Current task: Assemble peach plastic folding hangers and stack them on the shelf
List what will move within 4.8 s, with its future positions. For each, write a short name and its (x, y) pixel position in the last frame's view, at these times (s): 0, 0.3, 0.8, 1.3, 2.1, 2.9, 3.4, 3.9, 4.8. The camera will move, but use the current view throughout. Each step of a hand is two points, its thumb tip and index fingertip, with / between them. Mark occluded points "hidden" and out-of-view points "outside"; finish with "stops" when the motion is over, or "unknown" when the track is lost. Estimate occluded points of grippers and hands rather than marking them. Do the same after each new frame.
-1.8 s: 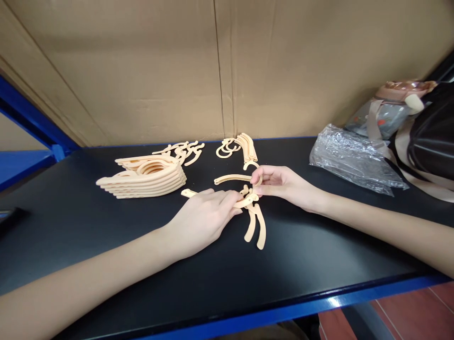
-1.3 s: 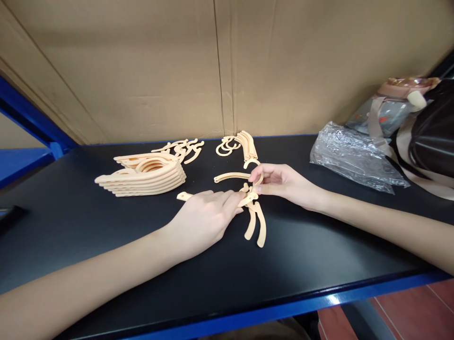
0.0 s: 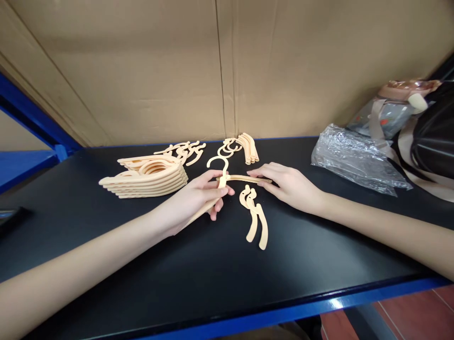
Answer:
peach folding hanger with hook: (222, 185) (222, 185) (221, 190) (220, 190) (224, 197) (228, 191) (230, 190) (231, 189) (240, 194)
peach curved hanger arm: (245, 178) (251, 176) (249, 187) (250, 186) (252, 190) (253, 195) (254, 194) (254, 193) hidden
left hand: (231, 190)/(232, 176) (229, 192)/(231, 172) (232, 184)/(237, 192) (232, 177)/(242, 190) (235, 193)/(242, 191) (232, 190)/(243, 185) (233, 190)/(243, 185) (236, 191)/(245, 187) (240, 200)/(239, 215)
right hand: (259, 182)/(248, 175) (272, 171)/(256, 167) (256, 186)/(263, 190) (255, 189)/(259, 188) (256, 193)/(261, 186) (252, 200)/(263, 197) (251, 203)/(273, 201) (251, 199)/(271, 200) (257, 186)/(256, 182)

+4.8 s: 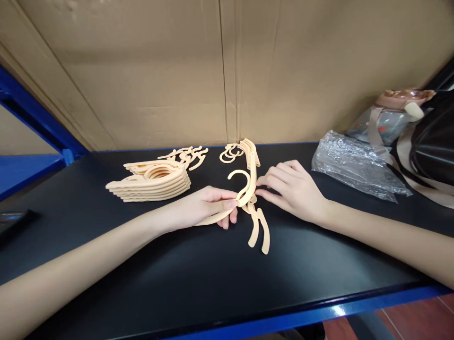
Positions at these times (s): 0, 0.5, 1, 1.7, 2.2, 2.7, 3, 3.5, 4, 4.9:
peach folding hanger with hook: (243, 198) (245, 196) (255, 200) (259, 186) (256, 176) (252, 186) (251, 187) (250, 187) (258, 195) (260, 196)
peach notched hanger end piece: (255, 224) (255, 224) (255, 224) (255, 224) (256, 222) (255, 239) (255, 241) (254, 239) (245, 244) (210, 237)
peach notched hanger end piece: (265, 228) (265, 228) (265, 228) (265, 228) (265, 228) (259, 241) (261, 246) (263, 237) (256, 242) (210, 244)
left hand: (243, 205)/(242, 219) (246, 205)/(241, 221) (248, 218)/(250, 213) (227, 185)/(232, 176) (245, 222)/(260, 217) (242, 222)/(257, 221) (244, 223)/(254, 222) (248, 221)/(247, 218) (250, 220)/(243, 220) (240, 218)/(235, 217)
right hand: (260, 191)/(258, 187) (260, 200)/(243, 192) (264, 203)/(252, 198) (268, 177)/(266, 174) (267, 177)/(264, 169) (264, 180)/(258, 180) (258, 191)/(253, 187) (257, 196)/(257, 195) (257, 208)/(264, 198) (258, 209)/(267, 202)

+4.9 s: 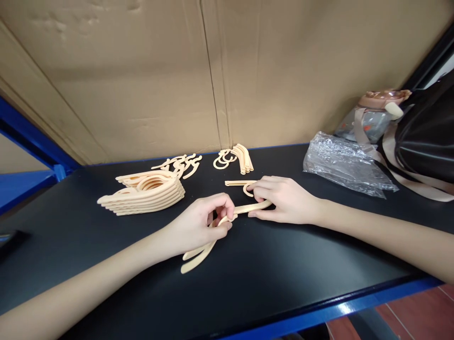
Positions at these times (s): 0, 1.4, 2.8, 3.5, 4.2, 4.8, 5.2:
peach notched hanger end piece: (201, 247) (219, 199) (220, 207) (218, 206) (219, 210) stops
peach notched hanger end piece: (204, 254) (221, 261) stops
left hand: (233, 226)/(228, 225) (224, 201)/(214, 212) (234, 211)/(213, 220) (235, 210)/(211, 221) (238, 215)/(208, 223) stops
right hand: (251, 215)/(260, 206) (255, 206)/(253, 202) (253, 211)/(252, 204) (254, 210)/(251, 203) (250, 211)/(260, 203) (255, 223)/(261, 213) (257, 221)/(261, 215)

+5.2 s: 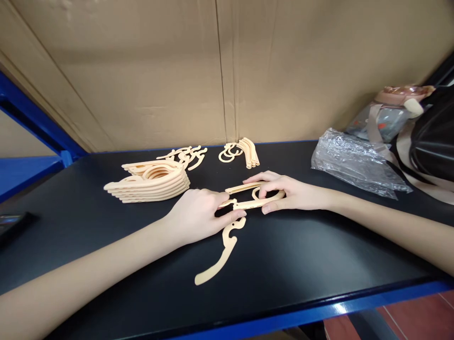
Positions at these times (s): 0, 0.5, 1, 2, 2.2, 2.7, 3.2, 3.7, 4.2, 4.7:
peach notched hanger end piece: (227, 203) (226, 202) (226, 202) (228, 209) (228, 209) (228, 210) (229, 215) (204, 180) (231, 182) (237, 183)
left hand: (243, 211)/(216, 217) (243, 209)/(219, 216) (241, 208)/(221, 215) (240, 212)/(218, 209) (239, 213)/(218, 210) (240, 211)/(220, 211) (243, 220)/(224, 219) (228, 208)/(234, 212) (224, 197)/(231, 207) (237, 210)/(239, 198)
right hand: (263, 215)/(267, 209) (264, 216)/(272, 208) (263, 215)/(271, 209) (265, 216)/(276, 212) (265, 216)/(275, 212) (264, 216)/(275, 210) (264, 220)/(259, 205) (265, 177)/(255, 181) (273, 163)/(261, 160) (270, 167)/(259, 163)

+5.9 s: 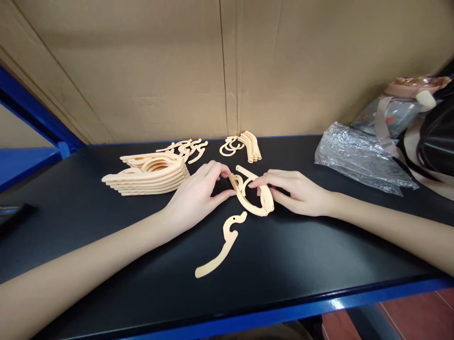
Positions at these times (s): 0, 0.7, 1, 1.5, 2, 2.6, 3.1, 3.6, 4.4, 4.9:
peach folding hanger with hook: (253, 194) (248, 191) (248, 192) (243, 195) (240, 196) (229, 201) (230, 202) (228, 198) (225, 189) (227, 188)
peach notched hanger end piece: (227, 245) (227, 233) (229, 234) (228, 258) (229, 256) (265, 255) (270, 210) (273, 191) (265, 196) (266, 200)
left hand: (235, 191)/(230, 178) (239, 200)/(248, 186) (242, 216)/(259, 188) (248, 222)/(250, 179) (239, 193)/(241, 182) (225, 192)/(231, 195) (227, 193)/(237, 193) (246, 217)/(249, 216) (247, 209)/(246, 209) (247, 208)/(244, 212)
right hand: (268, 190)/(251, 188) (258, 202)/(256, 189) (257, 200)/(258, 190) (258, 207)/(261, 198) (254, 243)/(247, 227) (267, 197)/(259, 197) (265, 223)/(274, 218) (263, 195)/(267, 191) (267, 202)/(268, 204) (266, 210)/(268, 204)

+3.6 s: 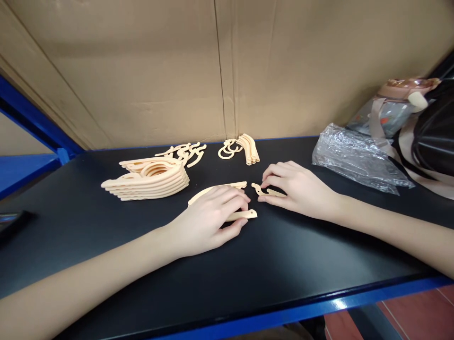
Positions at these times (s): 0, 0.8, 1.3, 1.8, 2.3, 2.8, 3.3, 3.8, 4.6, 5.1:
peach folding hanger with hook: (227, 201) (224, 192) (226, 191) (226, 192) (225, 190) (226, 191) (228, 192) (229, 193) (230, 193) (233, 200)
peach notched hanger end piece: (272, 193) (263, 198) (265, 202) (263, 208) (265, 198) (267, 204) (267, 206) (266, 209) (267, 214) (270, 219)
left hand: (245, 219)/(248, 218) (246, 212)/(245, 212) (246, 211)/(243, 215) (247, 215)/(245, 215) (245, 210)/(239, 215) (246, 213)/(243, 214) (246, 212)/(246, 213) (246, 215)/(247, 215) (248, 217)/(248, 217) (249, 215)/(245, 210)
right hand: (261, 197)/(266, 193) (266, 204)/(266, 206) (265, 213)/(267, 206) (264, 215)/(269, 209) (266, 205)/(268, 207) (267, 210)/(271, 210) (267, 209)/(275, 211) (268, 211)/(277, 210) (266, 224)/(273, 209) (265, 226)/(274, 213)

